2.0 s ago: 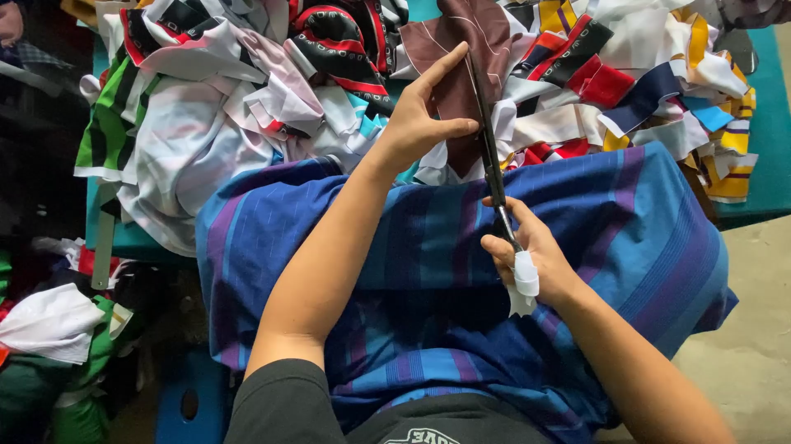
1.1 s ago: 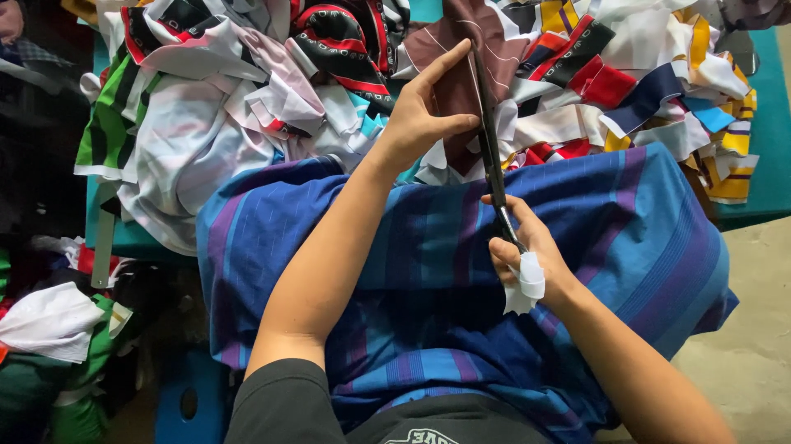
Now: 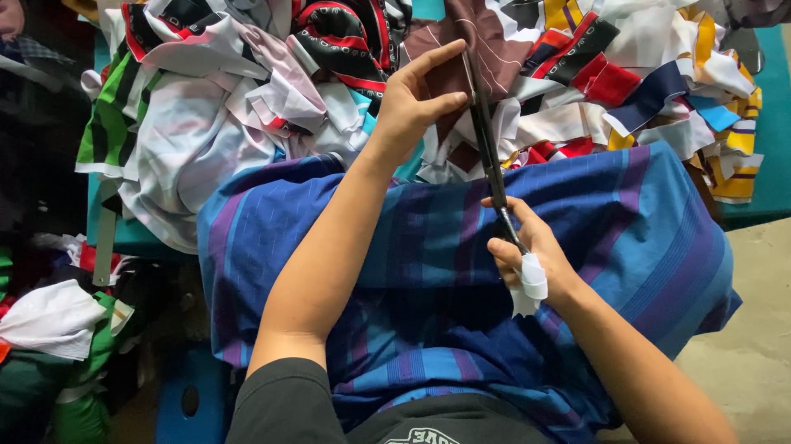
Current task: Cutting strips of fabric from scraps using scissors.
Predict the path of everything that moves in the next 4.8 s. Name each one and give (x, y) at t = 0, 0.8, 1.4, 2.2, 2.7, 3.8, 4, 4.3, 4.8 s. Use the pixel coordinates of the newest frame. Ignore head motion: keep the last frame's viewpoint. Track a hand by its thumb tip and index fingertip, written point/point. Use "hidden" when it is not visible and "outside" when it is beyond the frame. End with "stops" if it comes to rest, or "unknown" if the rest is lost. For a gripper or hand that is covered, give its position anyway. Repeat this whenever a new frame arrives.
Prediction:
maroon fabric scrap with thin white lines: (457, 72) (462, 81) stops
left hand: (466, 100)/(463, 45) (477, 127)/(467, 45) (478, 124)/(466, 44) (475, 116)/(465, 38) (479, 125)/(467, 41) (472, 113)/(467, 43) (474, 123)/(469, 43) (478, 128)/(468, 45) (473, 107)/(470, 42)

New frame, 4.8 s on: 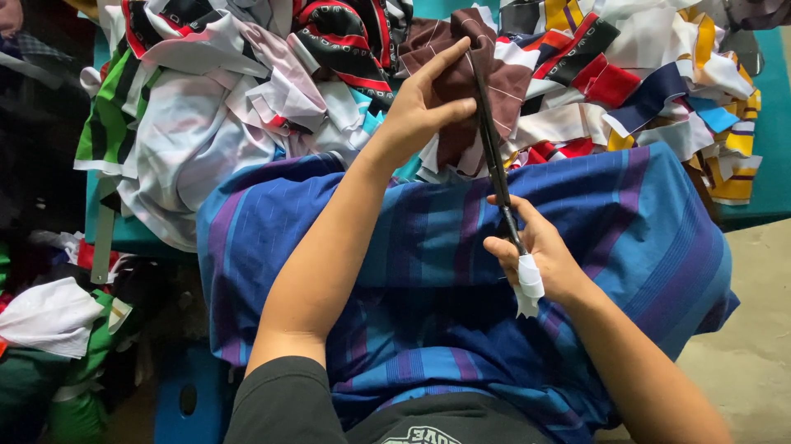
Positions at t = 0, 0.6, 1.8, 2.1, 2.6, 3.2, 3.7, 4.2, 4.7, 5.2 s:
left hand: (475, 106)/(472, 41) (471, 108)/(468, 42) (447, 67)/(452, 39) (459, 91)/(461, 49) (474, 119)/(467, 36) (476, 124)/(468, 40) (466, 102)/(467, 44) (478, 126)/(467, 40) (478, 124)/(468, 41) (468, 99)/(464, 44)

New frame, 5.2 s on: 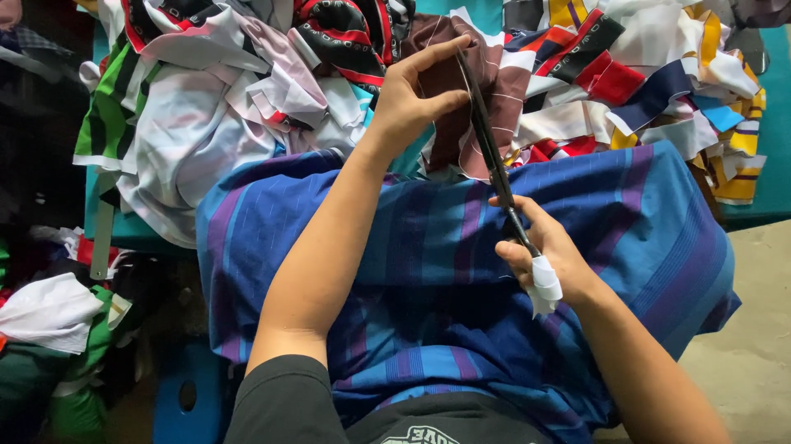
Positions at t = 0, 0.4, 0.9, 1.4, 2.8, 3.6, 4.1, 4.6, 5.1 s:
left hand: (470, 97)/(467, 40) (482, 117)/(466, 27) (483, 124)/(470, 34) (482, 113)/(471, 32) (468, 92)/(466, 32) (475, 115)/(468, 34) (460, 80)/(463, 34) (465, 94)/(462, 36) (481, 116)/(464, 32)
right hand: (495, 248)/(491, 206) (497, 248)/(493, 204) (498, 249)/(493, 204) (491, 244)/(492, 203) (493, 249)/(492, 205) (496, 249)/(494, 203) (493, 248)/(491, 203) (528, 258)/(493, 194) (523, 255)/(497, 189)

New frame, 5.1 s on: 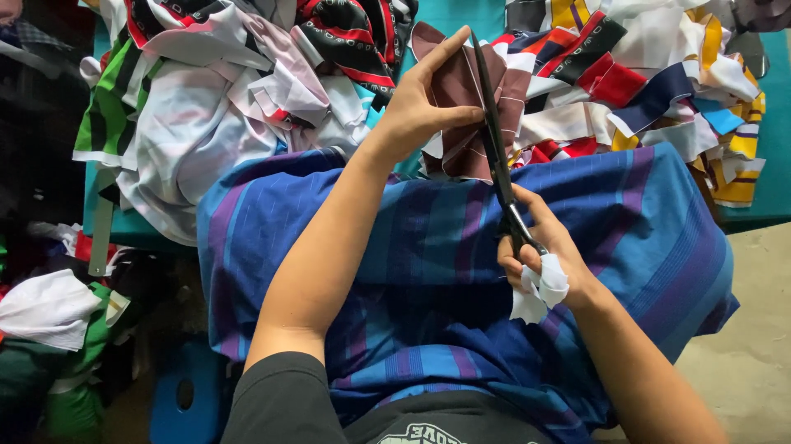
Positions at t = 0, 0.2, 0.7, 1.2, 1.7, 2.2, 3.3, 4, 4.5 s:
left hand: (484, 116)/(467, 32) (483, 118)/(467, 38) (477, 100)/(468, 32) (467, 93)/(463, 37) (483, 116)/(468, 35) (484, 116)/(467, 31) (489, 124)/(470, 31) (486, 116)/(472, 33) (487, 116)/(470, 34)
right hand: (525, 254)/(499, 189) (522, 257)/(502, 189) (506, 273)/(502, 186) (544, 257)/(507, 181) (538, 255)/(510, 177) (526, 252)/(511, 177) (500, 263)/(516, 176) (529, 251)/(513, 178) (521, 249)/(515, 175)

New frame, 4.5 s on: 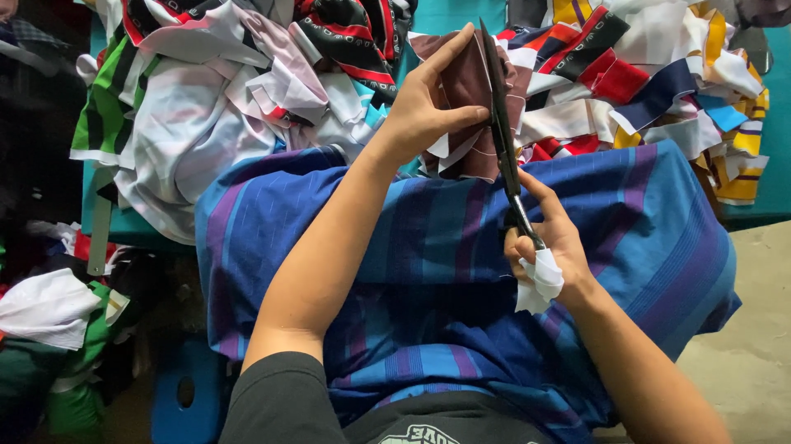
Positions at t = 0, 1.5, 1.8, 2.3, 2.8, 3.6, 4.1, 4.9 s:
left hand: (487, 113)/(471, 29) (485, 115)/(460, 17) (483, 117)/(465, 29) (483, 120)/(465, 29) (462, 78)/(460, 29) (479, 114)/(462, 29) (462, 83)/(461, 30) (477, 104)/(463, 29)
right hand: (522, 248)/(516, 173) (524, 249)/(513, 174) (507, 245)/(514, 171) (508, 257)/(512, 174) (510, 243)/(509, 175) (508, 241)/(515, 170) (506, 262)/(508, 176) (508, 256)/(512, 175)

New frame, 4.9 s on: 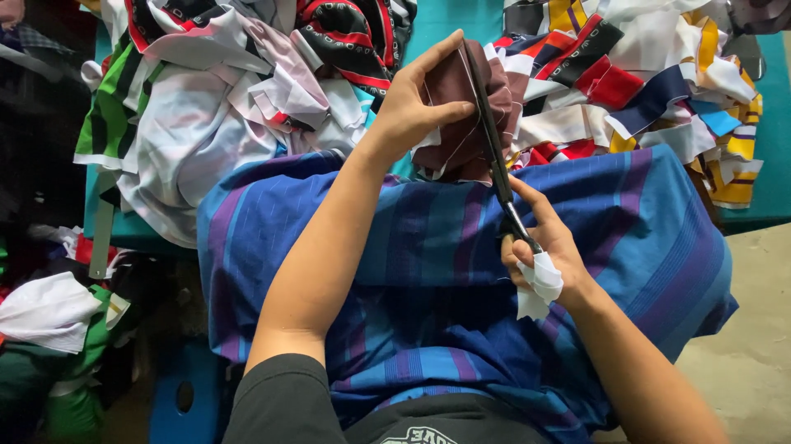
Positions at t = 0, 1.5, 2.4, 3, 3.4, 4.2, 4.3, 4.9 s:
left hand: (474, 108)/(460, 35) (480, 121)/(464, 38) (476, 112)/(462, 37) (480, 116)/(463, 33) (463, 84)/(460, 33) (477, 115)/(462, 33) (478, 116)/(462, 33) (465, 99)/(461, 38)

